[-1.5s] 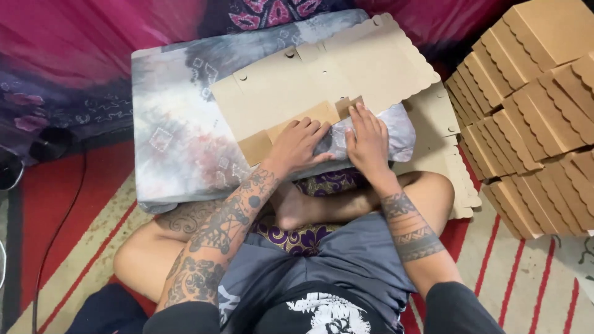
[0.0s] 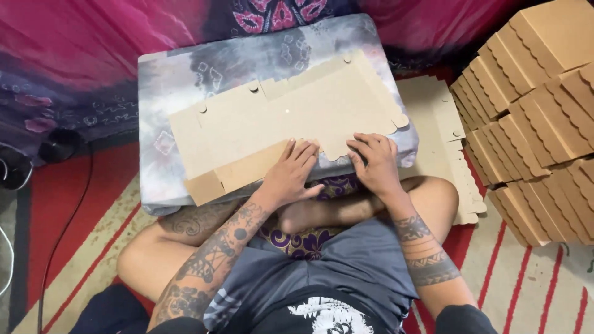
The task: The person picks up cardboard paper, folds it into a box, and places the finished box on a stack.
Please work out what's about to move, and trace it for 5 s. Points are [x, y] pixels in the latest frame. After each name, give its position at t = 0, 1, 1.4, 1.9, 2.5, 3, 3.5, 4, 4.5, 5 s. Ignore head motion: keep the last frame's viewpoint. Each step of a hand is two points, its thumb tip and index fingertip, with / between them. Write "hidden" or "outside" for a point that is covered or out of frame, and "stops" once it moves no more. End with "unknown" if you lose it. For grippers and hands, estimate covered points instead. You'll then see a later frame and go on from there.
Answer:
flat brown die-cut cardboard box blank: [283, 121] [281, 121] [283, 123] [284, 124] [249, 126] stops
left hand: [324, 189]/[318, 157] [326, 185]/[326, 152] [344, 175]/[336, 150] [360, 175]/[357, 142] [340, 173]/[333, 152] [360, 167]/[351, 140] [359, 164]/[350, 146] [362, 170]/[353, 143] [357, 182]/[353, 143] [310, 201]/[293, 160]
right hand: [349, 153]/[348, 143] [328, 137]/[344, 122] [361, 140]/[362, 132] [364, 141]/[362, 131] [363, 147]/[364, 137] [356, 134]/[362, 116] [361, 134]/[366, 116] [362, 134]/[363, 123] [359, 146]/[355, 138] [341, 144]/[352, 135]

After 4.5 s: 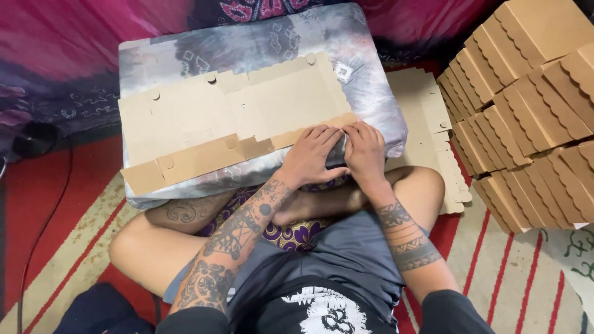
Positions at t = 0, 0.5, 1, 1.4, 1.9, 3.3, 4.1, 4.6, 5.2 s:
flat brown die-cut cardboard box blank: [239, 115] [238, 113] [239, 115] [238, 114] [251, 113] [250, 114] stops
left hand: [348, 172]/[343, 133] [301, 192]/[283, 151] [313, 181]/[285, 145] [308, 184]/[284, 146] [326, 183]/[301, 143] [315, 176]/[294, 146] [286, 168]/[278, 152] stops
right hand: [348, 136]/[345, 128] [330, 134]/[341, 125] [332, 142]/[342, 126] [331, 142]/[342, 126] [332, 133]/[337, 123] [316, 141]/[329, 128] [302, 152]/[316, 137] [286, 157]/[296, 141] [278, 160]/[284, 148]

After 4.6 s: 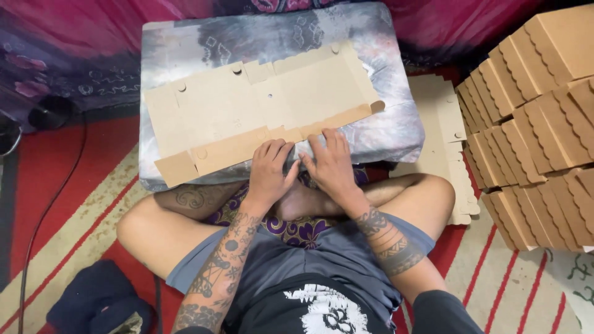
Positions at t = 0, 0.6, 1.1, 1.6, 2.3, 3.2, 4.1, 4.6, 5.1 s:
flat brown die-cut cardboard box blank: [265, 106] [265, 107] [262, 107] [268, 107] [294, 94] [294, 97] [296, 93] [347, 79] [350, 79]
left hand: [298, 163]/[293, 145] [295, 166]/[292, 147] [283, 171]/[278, 147] [285, 175]/[283, 141] [297, 157]/[289, 139] [303, 158]/[298, 145] [247, 156]/[241, 137] [319, 154]/[317, 126] [330, 158]/[327, 133]
right hand: [300, 152]/[312, 137] [292, 154]/[299, 144] [282, 162]/[291, 146] [283, 166]/[294, 147] [313, 147]/[315, 134] [303, 154]/[301, 141] [281, 155]/[287, 139] [332, 136]/[339, 124] [333, 150]/[333, 131]

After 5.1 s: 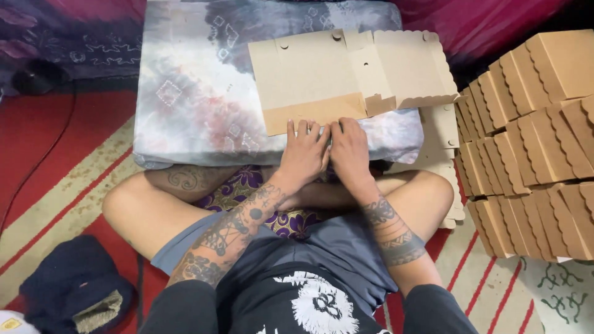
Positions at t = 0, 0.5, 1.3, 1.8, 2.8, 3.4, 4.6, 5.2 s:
flat brown die-cut cardboard box blank: [356, 75] [356, 76] [354, 76] [355, 78] [360, 77] [367, 81] [338, 88] [338, 88]
left hand: [330, 152]/[329, 127] [311, 149]/[305, 127] [310, 147]/[301, 133] [306, 148]/[297, 135] [285, 156]/[278, 139] [285, 137]/[281, 135] [287, 147]/[278, 129] [290, 152]/[292, 132]
right hand: [331, 145]/[333, 126] [313, 143]/[317, 128] [309, 146]/[307, 133] [303, 146]/[301, 135] [288, 141]/[295, 130] [291, 142]/[294, 133] [296, 151]/[309, 124] [296, 142]/[295, 130]

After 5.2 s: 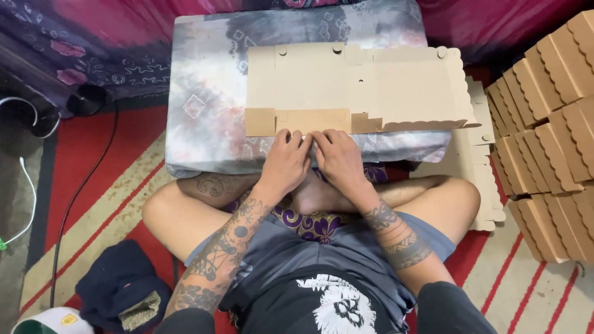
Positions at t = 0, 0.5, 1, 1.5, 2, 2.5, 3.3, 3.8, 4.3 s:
flat brown die-cut cardboard box blank: [355, 89] [351, 91] [340, 92] [309, 92] [306, 90] [287, 89] [259, 94] [286, 119] [422, 95]
left hand: [309, 155]/[310, 136] [324, 160]/[315, 138] [333, 154]/[319, 135] [330, 155]/[315, 135] [356, 154]/[343, 130] [371, 164]/[362, 134] [314, 149]/[308, 149] [330, 187]/[317, 172] [347, 155]/[342, 147]
right hand: [314, 146]/[313, 134] [344, 145]/[348, 133] [343, 149]/[344, 135] [340, 153]/[342, 134] [360, 146]/[359, 133] [365, 149]/[363, 140] [345, 150]/[359, 138] [379, 105]/[365, 115] [456, 168]/[462, 161]

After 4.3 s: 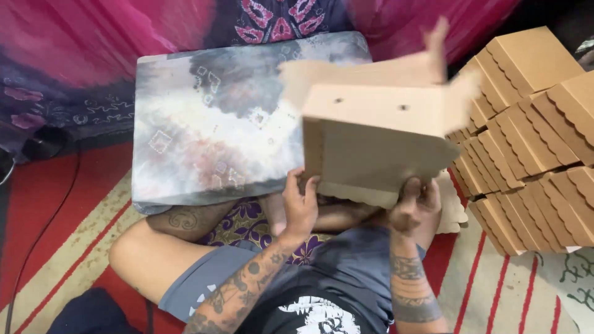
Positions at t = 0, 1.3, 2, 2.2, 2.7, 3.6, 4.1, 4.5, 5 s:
flat brown die-cut cardboard box blank: [376, 116] [333, 107] [334, 109] [333, 110] [334, 109] [336, 110] [334, 108] [335, 109] [324, 117]
left hand: [315, 176]/[310, 169] [252, 155]/[263, 139] [266, 167]/[259, 158] [265, 169]/[257, 158] [276, 170]/[264, 161] [280, 165]/[274, 159] [296, 170]/[294, 150] [307, 163]/[295, 152] [295, 172]/[280, 158]
right hand: [415, 178]/[420, 171] [277, 170]/[277, 145] [273, 168]/[276, 146] [273, 166]/[276, 144] [276, 168]/[273, 154] [293, 172]/[304, 150] [297, 166]/[301, 150] [306, 166]/[303, 150] [317, 179]/[324, 158]

